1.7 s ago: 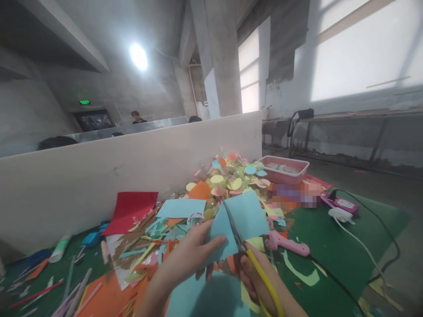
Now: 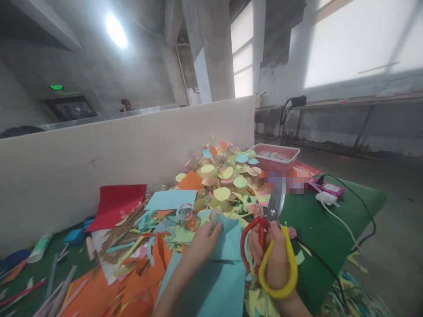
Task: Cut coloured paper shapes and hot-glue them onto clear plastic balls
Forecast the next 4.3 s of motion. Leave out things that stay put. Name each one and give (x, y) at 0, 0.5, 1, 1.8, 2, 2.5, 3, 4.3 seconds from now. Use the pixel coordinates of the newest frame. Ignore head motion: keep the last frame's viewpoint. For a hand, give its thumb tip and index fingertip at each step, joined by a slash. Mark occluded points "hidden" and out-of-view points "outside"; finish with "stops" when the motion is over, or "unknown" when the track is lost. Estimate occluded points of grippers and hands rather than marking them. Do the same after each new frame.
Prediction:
folded light blue paper: (225, 238) (229, 242) (227, 246) (197, 213) (179, 208) (119, 212) (96, 213) (91, 312)
left hand: (223, 222)/(224, 228) (232, 247)/(229, 227) (223, 242)/(228, 234) (193, 211)/(189, 203) (178, 204)/(171, 194) (119, 208)/(104, 202) (83, 218)/(79, 217) outside/(71, 301)

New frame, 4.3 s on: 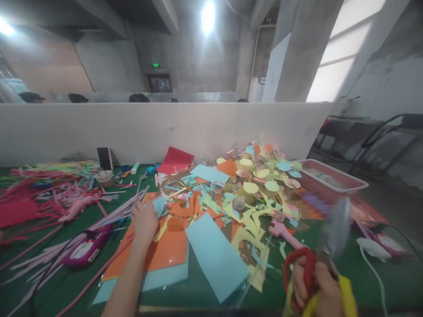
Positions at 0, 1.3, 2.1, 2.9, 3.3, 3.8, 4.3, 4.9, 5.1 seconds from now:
red and yellow handled scissors: hidden (298, 273) (310, 265) (302, 264) (308, 268) (312, 263) (325, 265) (328, 270) (331, 271)
light blue paper sheet: (217, 255) (217, 255) (217, 255) (212, 234) (228, 241) stops
left hand: (152, 208)/(149, 197) (273, 292)/(271, 273) (225, 216)/(223, 210) (240, 226)/(238, 219) outside/(275, 286) outside outside (259, 260)/(244, 279) (264, 265)/(260, 275)

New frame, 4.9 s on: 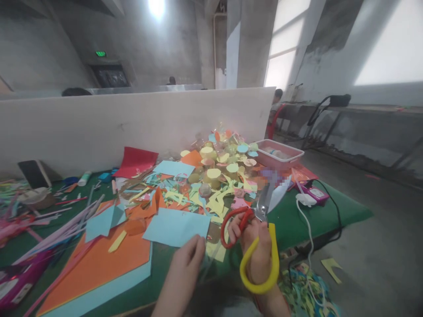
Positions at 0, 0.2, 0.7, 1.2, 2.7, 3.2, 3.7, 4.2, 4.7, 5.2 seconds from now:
red and yellow handled scissors: (258, 227) (258, 227) (246, 232) (233, 241) hidden (242, 229) (235, 229) stops
light blue paper sheet: (177, 227) (177, 227) (177, 227) (177, 227) (177, 227) (172, 232) (170, 233) (176, 225) (171, 235) (169, 231)
left hand: (210, 238)/(200, 259) (215, 241)/(216, 251) (223, 242)/(221, 258) (215, 243)/(210, 263) (172, 209)/(172, 207) (183, 250)/(194, 228) (178, 247)/(188, 240) (177, 246)/(186, 237) (173, 248)/(181, 236) (178, 249)/(184, 246)
right hand: (261, 217)/(240, 236) (264, 217)/(239, 237) (244, 226)/(227, 239) (223, 237)/(215, 241) unknown

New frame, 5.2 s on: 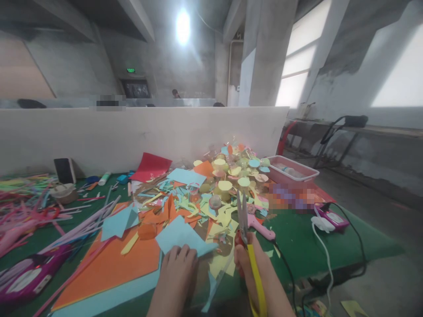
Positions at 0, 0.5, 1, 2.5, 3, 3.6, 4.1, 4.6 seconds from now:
red and yellow handled scissors: (245, 245) (246, 243) (228, 245) (215, 277) hidden hidden (213, 274) hidden
light blue paper sheet: (183, 239) (180, 245) (171, 227) (183, 226) (183, 227) (181, 228) (182, 230) (193, 234)
left hand: (186, 259)/(192, 257) (165, 246)/(170, 241) (167, 238)/(155, 235) (180, 242)/(179, 258) (182, 242)/(178, 256) (182, 243)/(177, 239) (184, 248)/(180, 243) (187, 252)/(184, 259)
right hand: (234, 240)/(236, 246) (236, 238)/(236, 246) (221, 248)/(220, 256) (209, 307)/(209, 289) unknown

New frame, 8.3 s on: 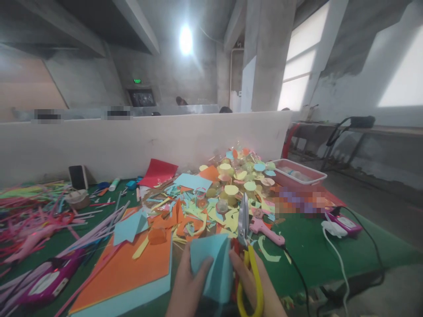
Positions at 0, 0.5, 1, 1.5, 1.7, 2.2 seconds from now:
light blue paper sheet: (213, 264) (217, 268) (215, 271) (124, 249) (122, 226) (136, 225)
left hand: (207, 252)/(195, 240) (212, 258)/(206, 253) (205, 254)/(196, 245) (113, 243)/(107, 244) (114, 223)/(106, 225) (126, 218)/(116, 218)
right hand: (230, 247)/(229, 251) (229, 254)/(234, 256) (231, 259)/(231, 256) (227, 256)/(226, 272) (227, 256)/(227, 277) (227, 259)/(226, 282)

